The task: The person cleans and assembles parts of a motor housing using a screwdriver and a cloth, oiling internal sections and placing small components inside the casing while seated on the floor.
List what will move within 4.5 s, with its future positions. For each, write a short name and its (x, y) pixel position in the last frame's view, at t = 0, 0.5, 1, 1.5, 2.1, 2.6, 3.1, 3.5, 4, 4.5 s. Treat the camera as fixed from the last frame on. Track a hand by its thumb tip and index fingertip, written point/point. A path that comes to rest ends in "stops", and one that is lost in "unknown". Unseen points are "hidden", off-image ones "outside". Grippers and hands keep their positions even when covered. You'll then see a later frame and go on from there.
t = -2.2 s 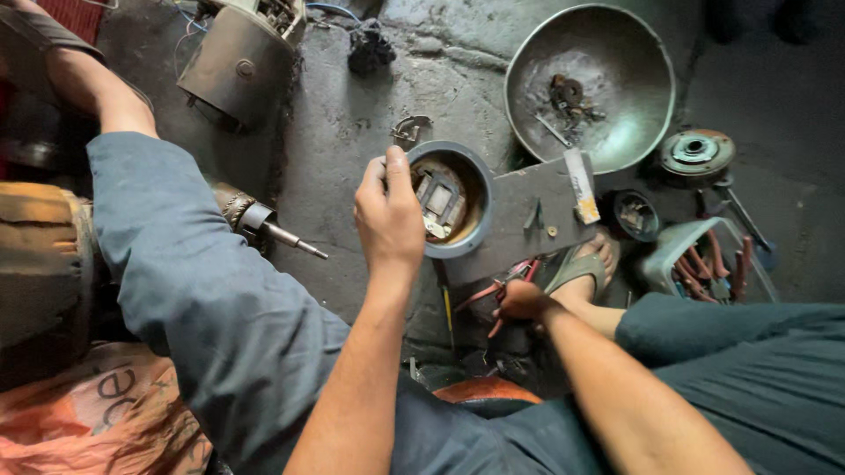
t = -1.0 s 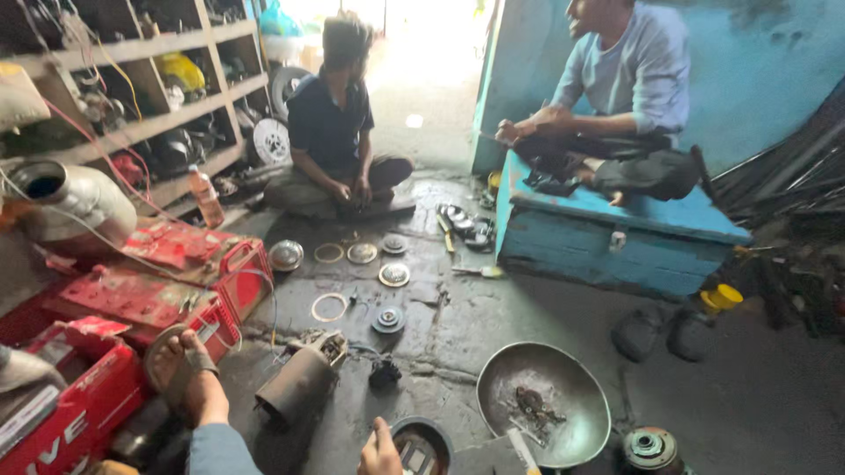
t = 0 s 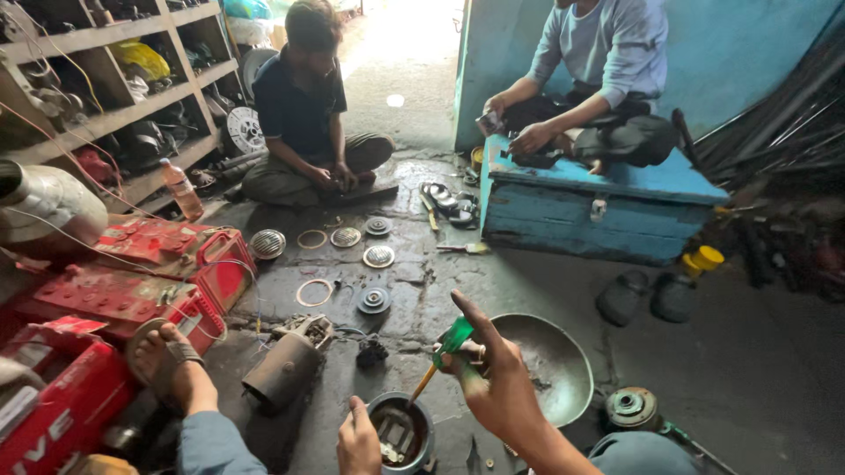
green-handled screwdriver: (442, 354) (446, 358) (436, 375) (449, 367) (442, 370) (417, 379) (406, 381) stops
left hand: (352, 398)/(365, 405) (356, 402)/(370, 407) (359, 400)/(383, 410) (353, 395)/(387, 407) (351, 396)/(390, 407) (350, 396)/(387, 407) (349, 396)/(392, 414) (348, 396)/(389, 409) stops
right hand: (447, 360)/(458, 294) (447, 364)/(472, 297) (444, 374)/(466, 329) (457, 361)/(480, 325) (443, 367)/(472, 331) (422, 380)/(439, 338) (416, 381)/(404, 346) (414, 393)/(399, 346) (417, 380)/(407, 340) (421, 376)/(405, 337)

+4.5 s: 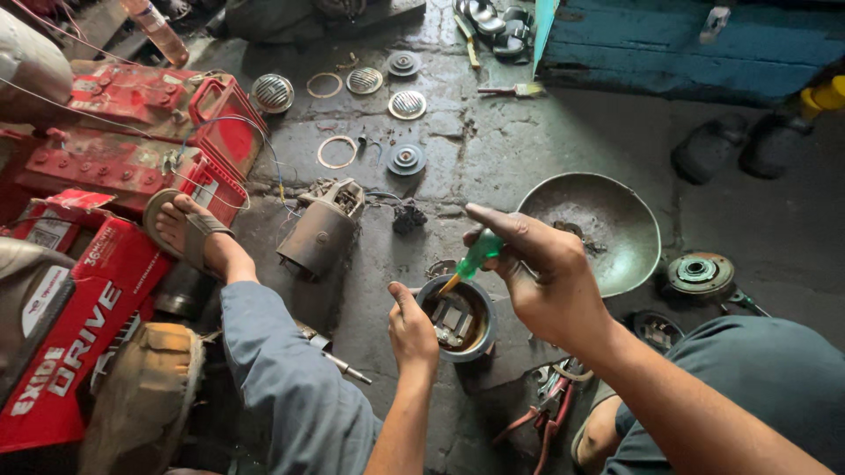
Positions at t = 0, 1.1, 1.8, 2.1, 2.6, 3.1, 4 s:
round grey metal housing with coil: (456, 318) hidden (443, 296) (444, 308) (446, 313) (457, 309) (460, 310)
green-handled screwdriver: (469, 267) (802, 202) (703, 245) (771, 251) (579, 256) (522, 246) (496, 246)
right hand: (485, 262)/(466, 216) (844, 135)/(822, 40) (707, 224)/(609, 105) (805, 179)/(712, 43) (593, 163)/(557, 153) (525, 218)/(520, 217) (496, 246)/(530, 190)

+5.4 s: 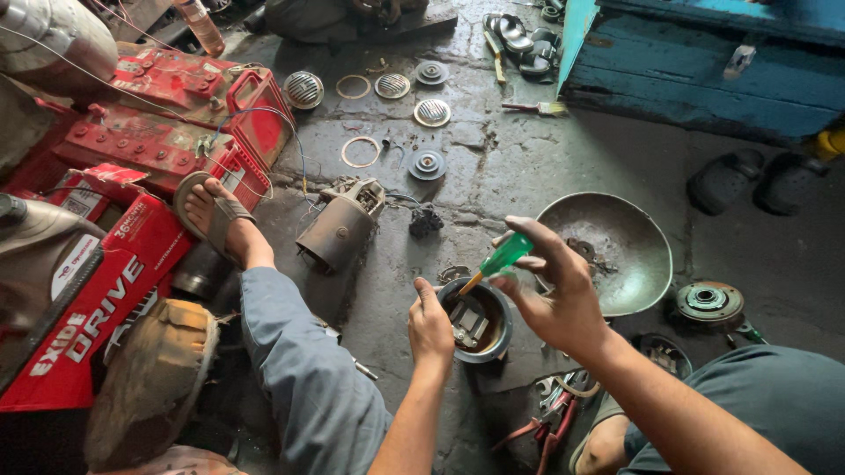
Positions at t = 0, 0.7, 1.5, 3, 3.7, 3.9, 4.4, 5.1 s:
green-handled screwdriver: (488, 267) (505, 264) (497, 279) stops
left hand: (416, 278)/(449, 292) (410, 279)/(446, 290) (400, 288)/(433, 291) (400, 289)/(433, 292) (400, 291)/(435, 295) (399, 290)/(435, 295) (399, 291)/(433, 298) (398, 286)/(428, 290)
right hand: (499, 274)/(514, 219) (516, 267)/(509, 217) (519, 286)/(499, 239) (522, 280)/(505, 240) (512, 295)/(500, 250) (509, 294)/(494, 260) (510, 296)/(493, 256) (509, 294)/(493, 249)

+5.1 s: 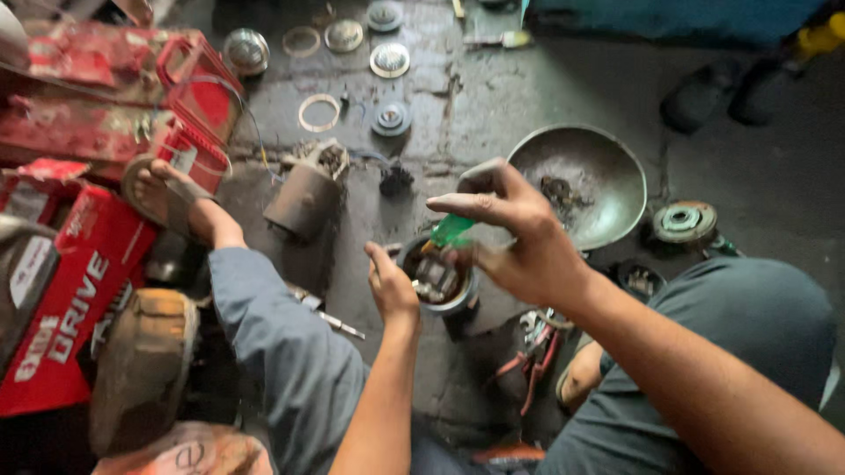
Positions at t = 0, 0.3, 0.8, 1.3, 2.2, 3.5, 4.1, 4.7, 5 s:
round grey metal housing with coil: (437, 274) (435, 277) (436, 276) (436, 277) (436, 281) (439, 279) (445, 263) (456, 301) (457, 298)
green-handled screwdriver: (445, 234) (442, 232) (446, 233) (447, 229) (438, 234) (446, 239) (445, 259) (570, 256) (562, 259)
left hand: (366, 247)/(400, 247) (365, 248)/(401, 250) (365, 250)/(402, 252) (365, 250)/(403, 253) (365, 256)/(403, 255) (367, 262)/(397, 253) (385, 265)/(404, 251) (390, 261)/(426, 264) (394, 261)/(430, 263)
right hand: (462, 244)/(435, 200) (461, 242)/(434, 193) (458, 235)/(440, 189) (455, 238)/(443, 178) (426, 254)/(421, 239) (430, 262)/(439, 263) (433, 264)/(442, 270) (538, 276)/(542, 268) (535, 275)/(538, 266)

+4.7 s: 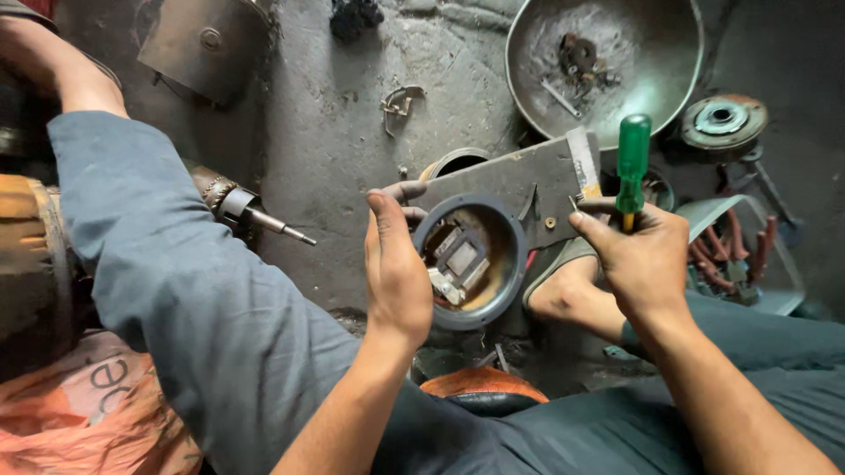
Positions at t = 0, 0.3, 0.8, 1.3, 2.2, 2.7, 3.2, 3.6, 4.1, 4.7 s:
round grey metal housing with coil: (467, 261) (470, 258) (477, 261) (459, 266) (450, 262) (418, 262) (427, 264) (425, 238) (460, 290) (460, 287)
green-handled screwdriver: (630, 195) (621, 189) (664, 161) (547, 218) (497, 210) stops
flat steel blade with yellow paint: (584, 164) (584, 164) (584, 164) (584, 164) (584, 164) (576, 173) (629, 148) (571, 253) (558, 253) (567, 275)
left hand: (369, 198)/(421, 192) (377, 200)/(427, 191) (391, 204)/(430, 191) (405, 206)/(428, 186) (402, 211)/(434, 201) (365, 221)/(403, 212) (373, 218)/(409, 219) (368, 259)/(379, 208) (378, 251)/(448, 236) (394, 274)/(448, 253)
right hand: (576, 217)/(582, 205) (572, 215)/(577, 201) (607, 188)/(609, 184) (542, 266)/(543, 218) (612, 209)/(631, 179) (599, 199)/(611, 187) (660, 153)/(661, 153) (552, 252)/(538, 237) (502, 266)/(514, 257) (572, 261)/(555, 213)

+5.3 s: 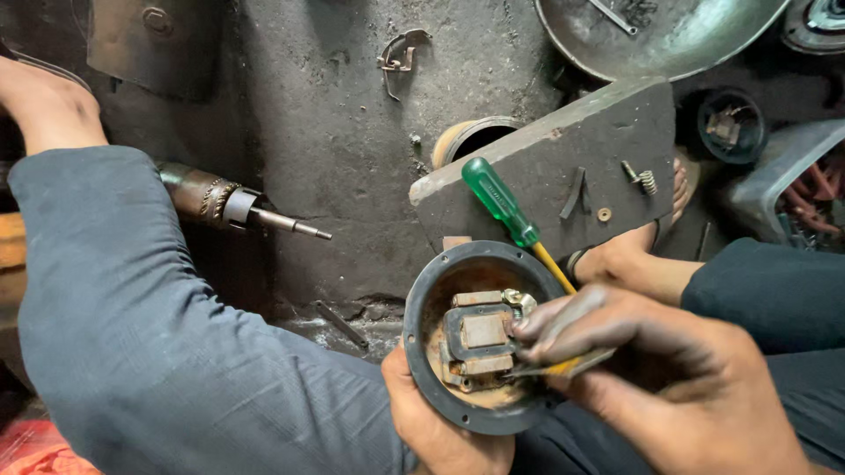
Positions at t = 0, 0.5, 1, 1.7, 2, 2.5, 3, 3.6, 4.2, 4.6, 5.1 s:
round grey metal housing with coil: (491, 338) (499, 351) (501, 353) (505, 360) (507, 357) (506, 362) (503, 355) (500, 352) (498, 360) (507, 356) (503, 355)
flat steel blade with yellow paint: (561, 365) (557, 423) (555, 423) (548, 430) (543, 416) (536, 421) (536, 417) (533, 415) (540, 427) (532, 408) (532, 412)
left hand: (410, 338)/(469, 299) (419, 357)/(460, 309) (422, 356)/(449, 283) (416, 368)/(452, 288) (421, 360)/(457, 287) (421, 367)/(455, 291) (428, 353)/(460, 300) (419, 349)/(469, 316) (420, 355)/(471, 333) stops
right hand: (576, 375)/(567, 351) (581, 439)/(572, 404) (549, 448)/(523, 395) (527, 439)/(509, 392) (522, 429)/(508, 390) (523, 435)/(509, 400) (517, 432)/(507, 389) (522, 436)/(506, 387) (523, 441)/(505, 398) (518, 433)/(508, 396) (509, 424)/(506, 383)

